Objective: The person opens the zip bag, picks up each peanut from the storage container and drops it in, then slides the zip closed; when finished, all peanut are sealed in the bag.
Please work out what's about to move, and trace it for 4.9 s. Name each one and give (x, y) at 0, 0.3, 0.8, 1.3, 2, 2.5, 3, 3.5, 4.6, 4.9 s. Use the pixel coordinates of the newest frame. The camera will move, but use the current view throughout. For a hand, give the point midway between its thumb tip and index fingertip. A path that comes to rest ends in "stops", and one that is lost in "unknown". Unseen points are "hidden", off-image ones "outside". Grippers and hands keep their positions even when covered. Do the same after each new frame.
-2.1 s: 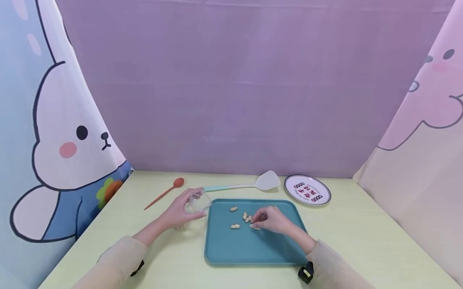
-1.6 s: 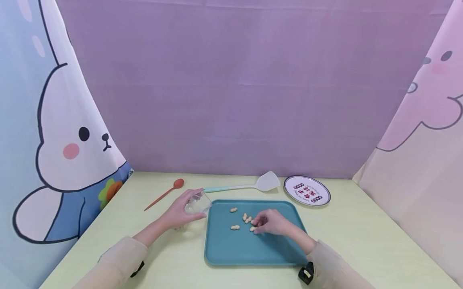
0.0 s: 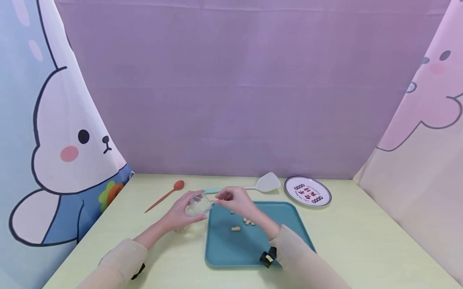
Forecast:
peanut in shell: (236, 229) (236, 229) (236, 229) (236, 229) (236, 229) (235, 228) (235, 231) (235, 233) (224, 208) (212, 202)
right hand: (214, 201) (206, 203) (207, 202) (216, 208) (235, 221) (235, 228) (235, 232) (235, 234) (223, 209) (212, 204)

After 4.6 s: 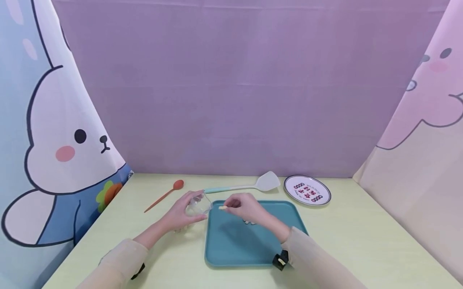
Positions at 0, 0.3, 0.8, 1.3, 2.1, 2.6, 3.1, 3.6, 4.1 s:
peanut in shell: (223, 208) (211, 202) hidden hidden hidden hidden hidden hidden hidden
right hand: (222, 209) (211, 204) (203, 204) (211, 202) (246, 209) (254, 220) (254, 225) (254, 227) (258, 224)

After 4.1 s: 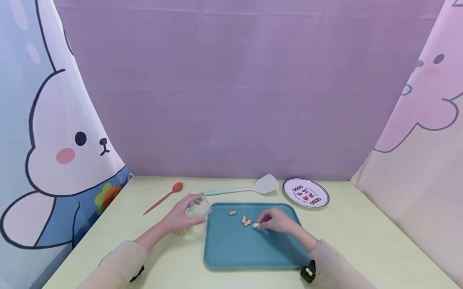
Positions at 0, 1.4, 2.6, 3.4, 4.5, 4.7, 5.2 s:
peanut in shell: (256, 225) (209, 202) hidden hidden hidden hidden hidden
peanut in shell: (247, 222) (247, 222) (247, 222) (247, 223) (247, 221) (247, 216) (227, 204)
right hand: (256, 226) (209, 203) (226, 205) (246, 220) (248, 223) (247, 217) (227, 204)

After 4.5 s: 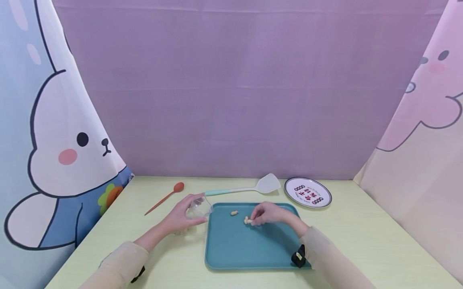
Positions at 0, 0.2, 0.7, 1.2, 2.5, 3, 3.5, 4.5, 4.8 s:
peanut in shell: (249, 222) (248, 216) (228, 204) (205, 202) hidden hidden hidden hidden hidden
peanut in shell: (246, 220) (246, 220) (246, 220) (246, 220) (246, 220) (246, 220) (245, 221) (246, 216) (241, 210)
right hand: (250, 223) (248, 217) (228, 204) (206, 204) (225, 204) (241, 212) (244, 219) (246, 218) (241, 212)

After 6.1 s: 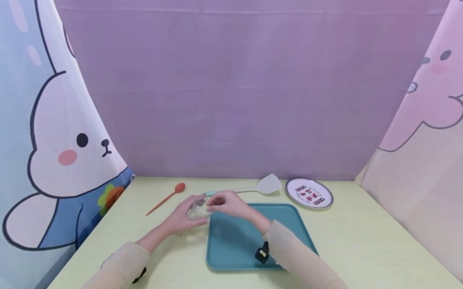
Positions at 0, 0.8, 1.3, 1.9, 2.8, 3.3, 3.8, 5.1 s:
peanut in shell: (236, 214) (236, 214) (235, 214) (235, 215) (234, 204) (218, 199) (204, 204) hidden
left hand: (205, 208) (205, 208) (205, 209) (205, 208) (205, 209) (205, 208) (205, 208) (198, 198)
right hand: (205, 208) (223, 204) (231, 210) (234, 215) (233, 204) (218, 201) (205, 205) (204, 214)

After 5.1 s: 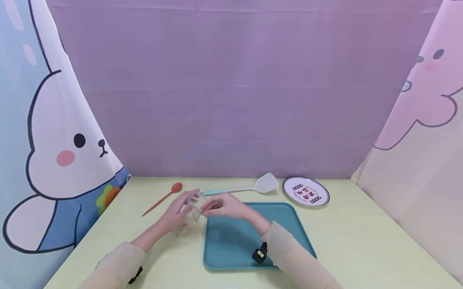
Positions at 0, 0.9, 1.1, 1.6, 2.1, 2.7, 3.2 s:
clear zip bag: (190, 214) (210, 201) (221, 198) (236, 203) (238, 207) stops
left hand: (195, 197) (195, 183) (204, 185) (222, 189) (231, 190) stops
right hand: (201, 213) (220, 179) (233, 181) (248, 187) (235, 189) stops

